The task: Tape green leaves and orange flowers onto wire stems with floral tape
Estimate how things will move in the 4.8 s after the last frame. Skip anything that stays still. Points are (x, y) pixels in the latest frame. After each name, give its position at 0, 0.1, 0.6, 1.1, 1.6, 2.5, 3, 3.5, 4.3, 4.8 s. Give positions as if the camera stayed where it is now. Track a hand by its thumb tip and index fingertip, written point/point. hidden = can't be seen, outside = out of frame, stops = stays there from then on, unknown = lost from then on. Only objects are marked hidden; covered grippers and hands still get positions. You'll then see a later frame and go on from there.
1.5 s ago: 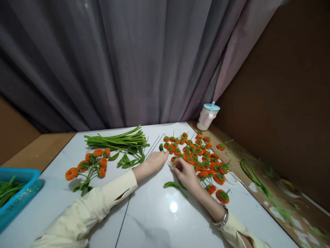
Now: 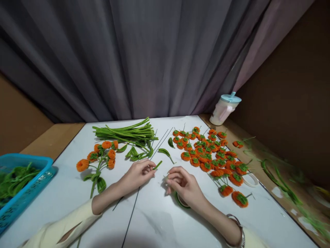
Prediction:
green pipe-cleaner leaf: (156, 166) (158, 168) (162, 173) (163, 176) (166, 177) (167, 178) (168, 183) (165, 188) (160, 186) (166, 184)
left hand: (156, 170)/(156, 169) (156, 170)/(157, 170) (157, 176)/(158, 176) (157, 179)/(160, 179) (155, 182)/(163, 184) (157, 181)/(161, 183) (159, 181)/(158, 185) (160, 181)/(157, 187) (162, 180)/(158, 187) (162, 178)/(158, 184)
right hand: (167, 179)/(169, 175) (165, 180)/(168, 175) (163, 177)/(172, 173) (162, 177)/(170, 169) (161, 178)/(164, 179) (161, 180)/(164, 180) (162, 184)/(162, 183) (166, 184)/(160, 187) (166, 186)/(157, 186) (159, 185)/(160, 188)

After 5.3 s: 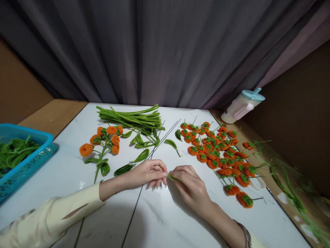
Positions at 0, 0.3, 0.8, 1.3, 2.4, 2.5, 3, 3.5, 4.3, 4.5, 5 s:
left hand: (170, 173)/(166, 176) (169, 172)/(167, 174) (164, 173)/(166, 171) (163, 174)/(167, 170) (164, 177)/(170, 177) (165, 177)/(171, 177) (164, 178)/(172, 178) (164, 176)/(167, 180) (170, 183)/(166, 183) (170, 184)/(166, 183) (169, 177)/(165, 179)
right hand: (177, 177)/(168, 177) (171, 176)/(170, 178) (171, 174)/(172, 177) (169, 174)/(171, 177) (169, 175)/(171, 178) (169, 175)/(171, 178) (169, 174)/(171, 178) (169, 178)/(170, 180) (174, 179)/(168, 181) (175, 180)/(167, 181) (167, 183)/(167, 185)

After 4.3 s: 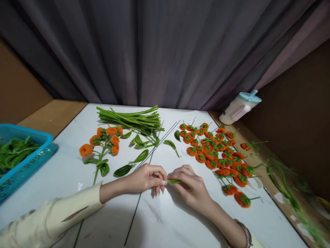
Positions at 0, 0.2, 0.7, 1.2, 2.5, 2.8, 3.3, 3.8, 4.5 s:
left hand: (169, 183)/(165, 183) (170, 184)/(165, 183) (169, 177)/(164, 178) (169, 175)/(165, 176) (163, 180)/(166, 179) (163, 179)/(168, 180) (162, 178)/(167, 182) (162, 181)/(169, 182) (170, 181)/(167, 181)
right hand: (173, 179)/(167, 181) (174, 180)/(167, 181) (167, 183)/(167, 185) (170, 177)/(170, 177) (171, 180)/(168, 182) (173, 180)/(168, 182) (173, 183)/(168, 182) (173, 183)/(168, 185) (170, 182)/(171, 182)

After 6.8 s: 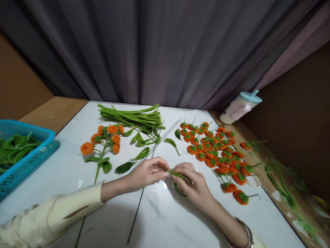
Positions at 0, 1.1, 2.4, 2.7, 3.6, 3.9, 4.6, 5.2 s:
green pipe-cleaner leaf: (176, 174) (171, 168) (175, 171) (174, 167) (174, 167) (174, 169) (173, 171) (173, 172)
left hand: (169, 175)/(168, 170) (163, 170)/(165, 169) (164, 175)/(170, 177) (164, 170)/(168, 171) (162, 169)/(167, 172) (163, 168)/(164, 172) (165, 170)/(163, 172) (167, 169)/(163, 170)
right hand: (174, 176)/(170, 176) (171, 172)/(166, 174) (171, 173)/(173, 174) (170, 168)/(172, 170) (169, 169)/(171, 170) (169, 171)/(170, 171) stops

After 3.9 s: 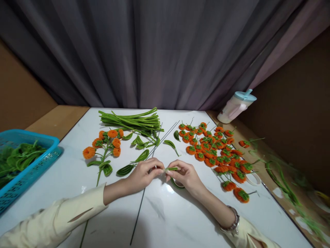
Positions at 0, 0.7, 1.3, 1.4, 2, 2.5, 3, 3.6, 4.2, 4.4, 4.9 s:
green pipe-cleaner leaf: (172, 169) (172, 171) (171, 172) (171, 171) (171, 170) (164, 175) (161, 178) (160, 174) (162, 174) (163, 172) (166, 176)
left hand: (161, 169)/(163, 173) (164, 170)/(162, 172) (166, 169)/(162, 171) (166, 170)/(162, 171) (166, 172)/(162, 173) (162, 176)/(161, 176) (160, 179)/(159, 181) (165, 171)/(161, 176) (164, 171)/(160, 177) (164, 175)/(161, 174) (162, 176)/(162, 178)
right hand: (167, 171)/(169, 172) (166, 172)/(168, 172) (166, 172)/(167, 173) (166, 172)/(168, 171) (166, 172)/(166, 171) (170, 175)/(164, 175) (169, 185)/(164, 182) (170, 178)/(163, 177) (167, 175)/(164, 177) (166, 174)/(165, 177) (164, 176)/(165, 178)

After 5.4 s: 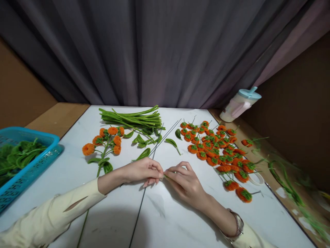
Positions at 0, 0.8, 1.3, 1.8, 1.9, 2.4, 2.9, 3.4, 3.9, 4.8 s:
green pipe-cleaner leaf: (165, 176) (163, 172) (166, 175) (162, 178) (162, 178) (164, 170) (167, 176) (171, 175) (169, 176) (173, 178)
left hand: (165, 177)/(161, 179) (167, 170)/(161, 176) (164, 178)/(164, 180) (166, 175)/(160, 177) (165, 176)/(158, 176) (166, 174)/(166, 174) (165, 178)/(163, 183) (169, 178)/(164, 183) (167, 180)/(168, 181) (170, 177)/(168, 182)
right hand: (170, 176)/(163, 175) (171, 176)/(166, 176) (167, 176)/(165, 179) (175, 182)/(167, 177) (176, 187)/(167, 179) (173, 175)/(167, 175) (169, 177)/(167, 180) (172, 177)/(168, 177) (172, 173)/(172, 179) (180, 185)/(174, 182)

